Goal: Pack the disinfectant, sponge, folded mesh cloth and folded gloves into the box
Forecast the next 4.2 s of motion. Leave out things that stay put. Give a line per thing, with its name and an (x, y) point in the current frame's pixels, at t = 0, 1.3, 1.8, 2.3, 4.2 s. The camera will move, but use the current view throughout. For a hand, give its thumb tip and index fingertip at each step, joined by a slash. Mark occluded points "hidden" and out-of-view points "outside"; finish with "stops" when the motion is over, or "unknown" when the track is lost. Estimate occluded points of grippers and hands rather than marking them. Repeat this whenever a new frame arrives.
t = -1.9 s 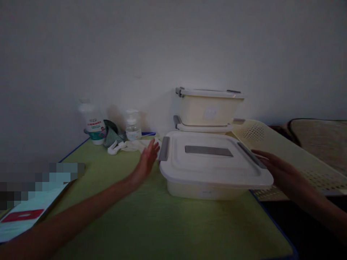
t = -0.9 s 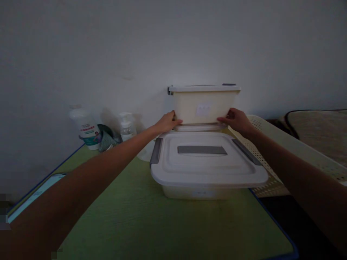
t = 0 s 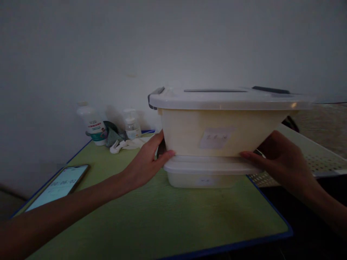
cream storage box with large label: (217, 132) (219, 134) (220, 120) (219, 118) (206, 108)
white lid with grey handle: (220, 97) (221, 98) (226, 72) hidden (216, 78)
lidded cream storage box with small label: (205, 172) (207, 170) (200, 171) (200, 167) (194, 145)
left hand: (174, 148)/(175, 131) (178, 166)/(172, 136) (174, 160)/(175, 132) (173, 147)/(178, 133) (182, 127)/(179, 113)
right hand: (239, 152)/(247, 137) (244, 160)/(243, 149) (247, 158)/(240, 143) (244, 139)/(245, 141) unknown

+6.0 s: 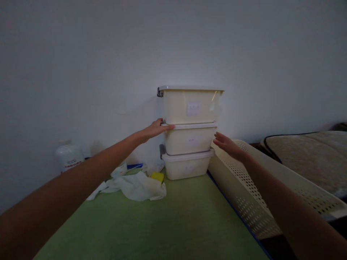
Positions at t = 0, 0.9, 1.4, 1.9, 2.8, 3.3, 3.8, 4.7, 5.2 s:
cream storage box with large label: (191, 107) (195, 102) (209, 124) (205, 200) (195, 241) (194, 242) (193, 245) stops
white lid with grey handle: (191, 88) (194, 83) (208, 86) (203, 149) (194, 189) stops
left hand: (175, 126)/(168, 120) (178, 114)/(173, 108) (175, 141)/(164, 124) (164, 211)/(156, 178) (165, 250)/(164, 213) (147, 237)/(152, 206) (156, 177)/(156, 164) (155, 189)/(154, 167) (154, 190)/(153, 167)
right hand: (212, 137)/(209, 133) (209, 112)/(208, 111) (232, 138)/(227, 130) (235, 219)/(228, 196) (224, 253)/(225, 232) (234, 243)/(229, 224) (228, 178)/(218, 168) unknown

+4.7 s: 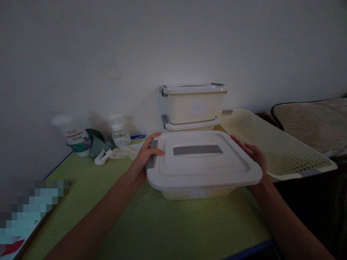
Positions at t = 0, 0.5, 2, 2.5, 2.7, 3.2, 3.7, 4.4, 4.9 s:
cream storage box with large label: (200, 192) (200, 192) (200, 191) (199, 167) stops
white lid with grey handle: (199, 154) (200, 154) (200, 153) (199, 153) (199, 153) (199, 153) (211, 111) (198, 85) (194, 85)
left hand: (164, 152)/(161, 135) (163, 153)/(160, 134) (152, 151)/(156, 151) (150, 149)/(147, 141) (143, 156)/(143, 144) (158, 177)/(152, 150) (159, 143)/(148, 110) (173, 90)/(167, 85) (173, 89)/(165, 85)

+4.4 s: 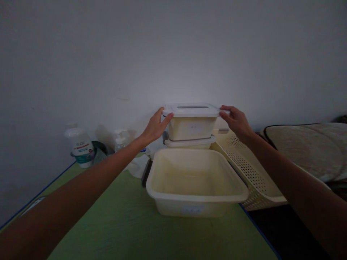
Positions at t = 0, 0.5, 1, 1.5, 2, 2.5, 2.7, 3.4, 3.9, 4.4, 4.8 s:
cream storage box with large label: (193, 185) (193, 185) (193, 185) (193, 185) (193, 185) (193, 185) (193, 183) (188, 180) (183, 172) stops
right hand: (218, 112)/(218, 109) (214, 109)/(213, 108) (213, 108)/(213, 107) (213, 107)/(215, 103) (232, 126)/(229, 118) (231, 174)/(224, 169) (223, 180)/(215, 170) (215, 180)/(209, 171) (214, 180)/(205, 171) stops

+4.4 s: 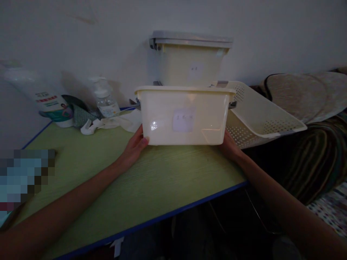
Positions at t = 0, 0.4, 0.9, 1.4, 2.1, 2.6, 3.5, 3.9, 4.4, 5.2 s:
cream storage box with large label: (184, 116) (184, 116) (184, 118) (185, 119) (192, 126) (201, 125) (202, 121) stops
white gloves: (125, 121) (125, 121) (125, 121) (125, 121) (125, 121) (125, 121) (125, 121) (132, 125) (117, 130) (111, 132)
left hand: (148, 136)/(153, 121) (148, 136)/(153, 121) (147, 135)/(152, 121) (149, 137)/(154, 122) (162, 150)/(160, 132) (165, 158)/(165, 134) (146, 140)/(145, 130) (144, 139)/(145, 139) (125, 147)/(128, 150) (109, 135)/(109, 135)

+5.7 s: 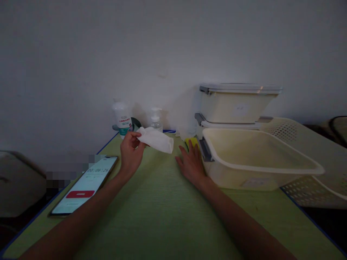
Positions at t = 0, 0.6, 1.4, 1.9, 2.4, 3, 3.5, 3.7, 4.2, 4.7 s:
white gloves: (156, 139) (166, 148) (160, 148) (161, 141) (160, 147) (160, 147) (160, 147) (160, 147) hidden hidden
yellow sponge: (191, 144) (183, 148) (173, 157) (178, 149) (181, 148) (180, 148) (175, 155) stops
white disinfectant bottle: (123, 118) (123, 118) (123, 118) (123, 118) (124, 120) (121, 124) (123, 133) (133, 140) (167, 153) (169, 152)
left hand: (146, 139)/(141, 136) (162, 160)/(161, 141) (154, 159)/(162, 152) (150, 140)/(148, 132) (132, 116)/(114, 106) (129, 122)/(113, 112) (131, 134)/(117, 118) (141, 141)/(127, 123) (178, 164)/(165, 149) (179, 178)/(170, 158)
right hand: (178, 157)/(178, 147) (180, 158)/(181, 147) (176, 166)/(171, 157) (175, 165)/(174, 150) (174, 166)/(174, 152) (174, 166)/(173, 153) (165, 177)/(157, 167) (163, 180)/(155, 168) (163, 182)/(169, 151) (166, 183)/(171, 150)

